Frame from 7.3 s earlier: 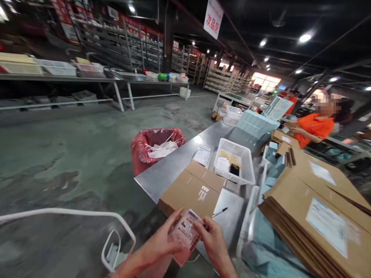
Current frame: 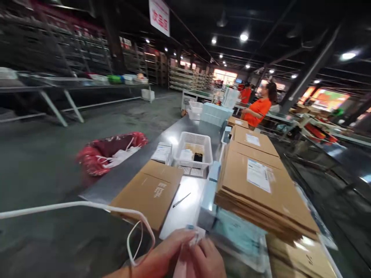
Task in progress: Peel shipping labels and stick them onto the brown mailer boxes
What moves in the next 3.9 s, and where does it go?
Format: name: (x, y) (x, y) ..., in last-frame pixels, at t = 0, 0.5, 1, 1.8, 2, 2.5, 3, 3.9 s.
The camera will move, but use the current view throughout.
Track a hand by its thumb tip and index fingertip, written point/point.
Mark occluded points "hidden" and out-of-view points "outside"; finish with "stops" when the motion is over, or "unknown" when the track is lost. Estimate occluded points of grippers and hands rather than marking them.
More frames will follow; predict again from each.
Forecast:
printed shipping label: (189, 251) (109, 210) (134, 193) (145, 188) stops
black and white pen: (181, 200) (181, 200) (177, 206) (171, 214) (169, 211) (169, 211) (171, 211) (175, 215)
left hand: (197, 238)/(192, 243) (100, 206)/(107, 199) (129, 187)/(141, 178) (140, 186)/(147, 183) stops
right hand: (188, 256)/(187, 254) (183, 154)/(186, 153) unknown

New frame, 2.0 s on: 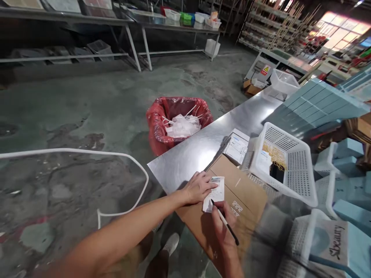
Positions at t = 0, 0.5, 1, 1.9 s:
black and white pen: (225, 222) (226, 224) (228, 225) (232, 232)
right hand: (214, 207)/(212, 208) (215, 206)/(213, 211) (217, 206)/(214, 210) (217, 211)/(215, 217)

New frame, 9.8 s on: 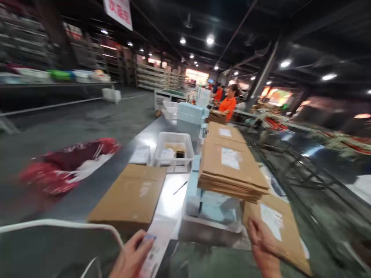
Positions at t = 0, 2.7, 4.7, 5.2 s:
printed shipping label: (155, 247) (157, 239) hidden hidden
flat brown mailer box with label: (275, 229) (259, 220) (135, 184) (184, 195)
left hand: (158, 241)/(148, 253) (155, 240)/(157, 253) unknown
right hand: (245, 227)/(242, 222) (252, 222)/(254, 218) (155, 202)/(160, 192) unknown

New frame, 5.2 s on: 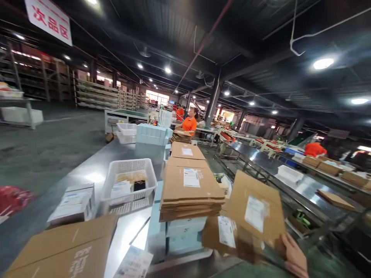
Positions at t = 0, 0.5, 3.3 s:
flat brown mailer box with label: (144, 240) (219, 227) hidden

